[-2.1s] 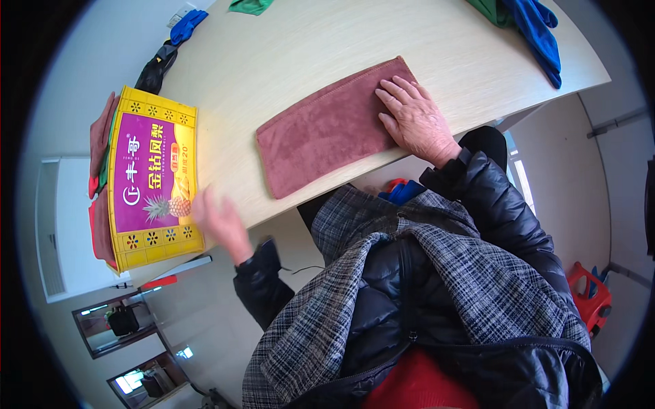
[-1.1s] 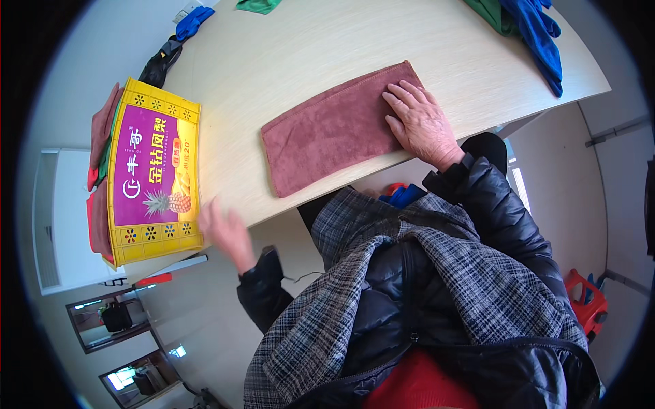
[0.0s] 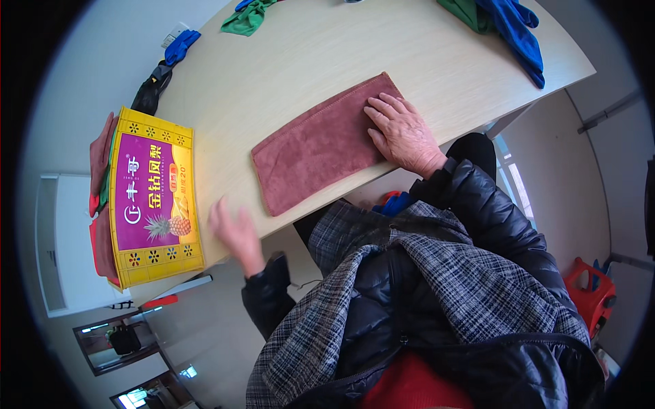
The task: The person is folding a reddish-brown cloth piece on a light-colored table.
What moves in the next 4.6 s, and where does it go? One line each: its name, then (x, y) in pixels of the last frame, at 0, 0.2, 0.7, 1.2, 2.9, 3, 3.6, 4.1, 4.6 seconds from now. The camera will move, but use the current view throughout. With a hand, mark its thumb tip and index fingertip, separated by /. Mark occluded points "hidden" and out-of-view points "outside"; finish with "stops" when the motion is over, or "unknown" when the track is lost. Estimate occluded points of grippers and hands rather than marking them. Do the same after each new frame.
left hand: (241, 208)/(227, 197) (328, 143)/(316, 128) (267, 170)/(265, 178) (291, 180)/(278, 160) (315, 162)/(301, 140) unknown
right hand: (372, 130)/(368, 107) (372, 131)/(369, 109) (375, 131)/(372, 110) (361, 124)/(361, 106) (470, 73)/(470, 72) (520, 87)/(521, 85) (350, 133)/(349, 103) (361, 125)/(361, 94) (347, 157)/(342, 124)

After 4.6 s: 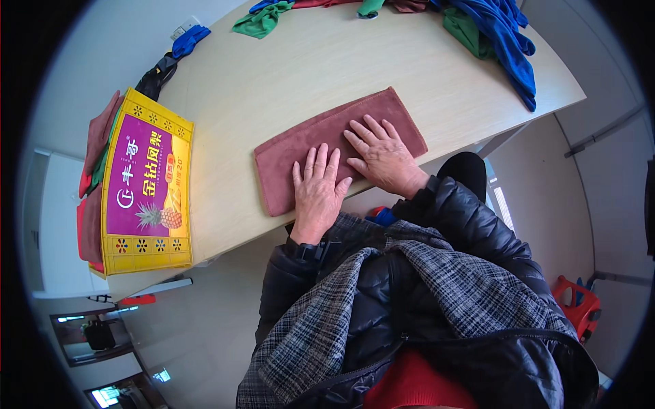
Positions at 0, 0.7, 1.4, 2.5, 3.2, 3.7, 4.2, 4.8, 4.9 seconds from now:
reddish-brown cloth: (338, 146) (338, 146) (338, 146) (333, 152) (320, 149) (343, 136) (346, 139) (335, 141) (335, 140)
left hand: (348, 178)/(334, 148) (309, 191)/(293, 168) (246, 188)/(244, 195) (269, 172)/(268, 163) (276, 114)/(279, 113) (359, 116)/(356, 121) (331, 176)/(321, 162) (337, 183)/(324, 160) (333, 184)/(321, 161)
right hand: (350, 162)/(348, 130) (372, 157)/(366, 129) (373, 139)/(370, 115) (351, 162)/(350, 128) (326, 214)/(314, 175) (339, 217)/(321, 185) (354, 209)/(337, 185) (371, 151)/(359, 138) (372, 147)/(360, 134)

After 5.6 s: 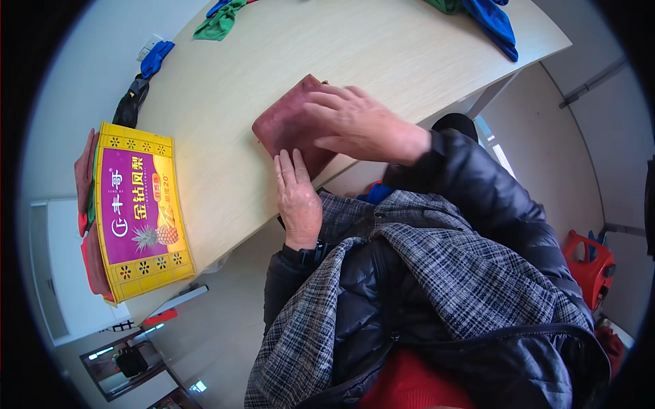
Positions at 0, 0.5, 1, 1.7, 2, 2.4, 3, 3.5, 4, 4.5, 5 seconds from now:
reddish-brown cloth: (301, 127) (301, 127) (301, 127) (293, 134) (276, 157) (267, 167) (269, 165) (278, 167) (272, 171) (235, 109) (258, 82)
left hand: (301, 180)/(295, 151) (290, 175)/(281, 150) (280, 138)/(262, 122) (299, 172)/(281, 160) (249, 158)/(241, 161) (215, 240)/(215, 239) (277, 213)/(264, 194) (227, 185)/(220, 172) (238, 237)/(228, 230) (149, 139)/(144, 130) (196, 149)/(194, 146)
right hand: (327, 141)/(313, 109) (301, 122)/(300, 93) (302, 121)/(301, 93) (307, 143)/(300, 133) (276, 143)/(256, 125) (315, 160)/(298, 129) (322, 178)/(300, 156) (301, 121)/(292, 106) (317, 124)/(306, 118) (280, 18)/(277, 15) (346, 45)/(336, 39)

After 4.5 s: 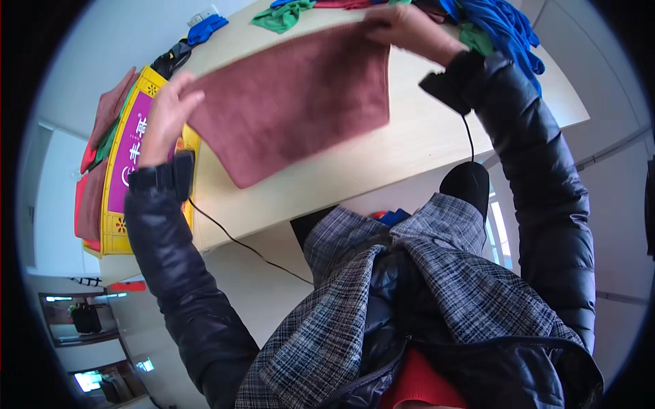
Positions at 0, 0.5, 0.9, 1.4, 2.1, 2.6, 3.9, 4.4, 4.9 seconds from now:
reddish-brown cloth: (299, 100) (330, 83) (343, 127) stops
left hand: (199, 96)/(195, 86) (244, 125)/(244, 121) (281, 202)/(283, 196) (334, 147)/(330, 118) (299, 175)/(291, 150) (330, 182)/(328, 166) (287, 123)/(275, 107) (308, 95)/(300, 80) (273, 108)/(258, 101)
right hand: (368, 35)/(364, 31) (416, 79)/(410, 71) (425, 165)/(421, 159) (347, 146)/(347, 115) (402, 135)/(402, 108) (382, 157)/(381, 126) (364, 90)/(373, 68) (331, 85)/(334, 67) (369, 81)/(374, 63)

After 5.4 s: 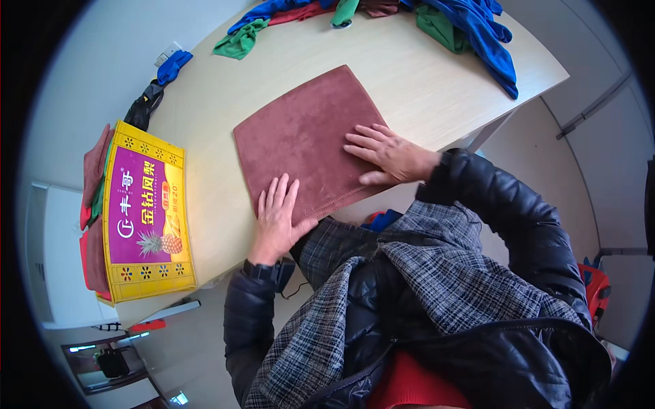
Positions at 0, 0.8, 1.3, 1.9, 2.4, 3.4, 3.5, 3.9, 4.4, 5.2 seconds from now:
reddish-brown cloth: (315, 141) (302, 139) (304, 131) (304, 135) (315, 142) (316, 151) stops
left hand: (306, 212)/(290, 178) (246, 205)/(242, 203) (246, 140)/(238, 138) (256, 179)/(238, 169) (256, 188)/(241, 175) (257, 201)/(245, 190) (257, 201)/(246, 190) (329, 189)/(318, 161) (312, 215)/(291, 186) (323, 169)/(305, 146)
right hand: (362, 176)/(346, 144) (384, 128)/(378, 124) (342, 86)/(344, 78) (374, 121)/(372, 98) (372, 107)/(373, 90) (386, 125)/(379, 105) (387, 125)/(379, 106) (326, 191)/(315, 158) (357, 206)/(342, 168) (337, 154)/(334, 125)

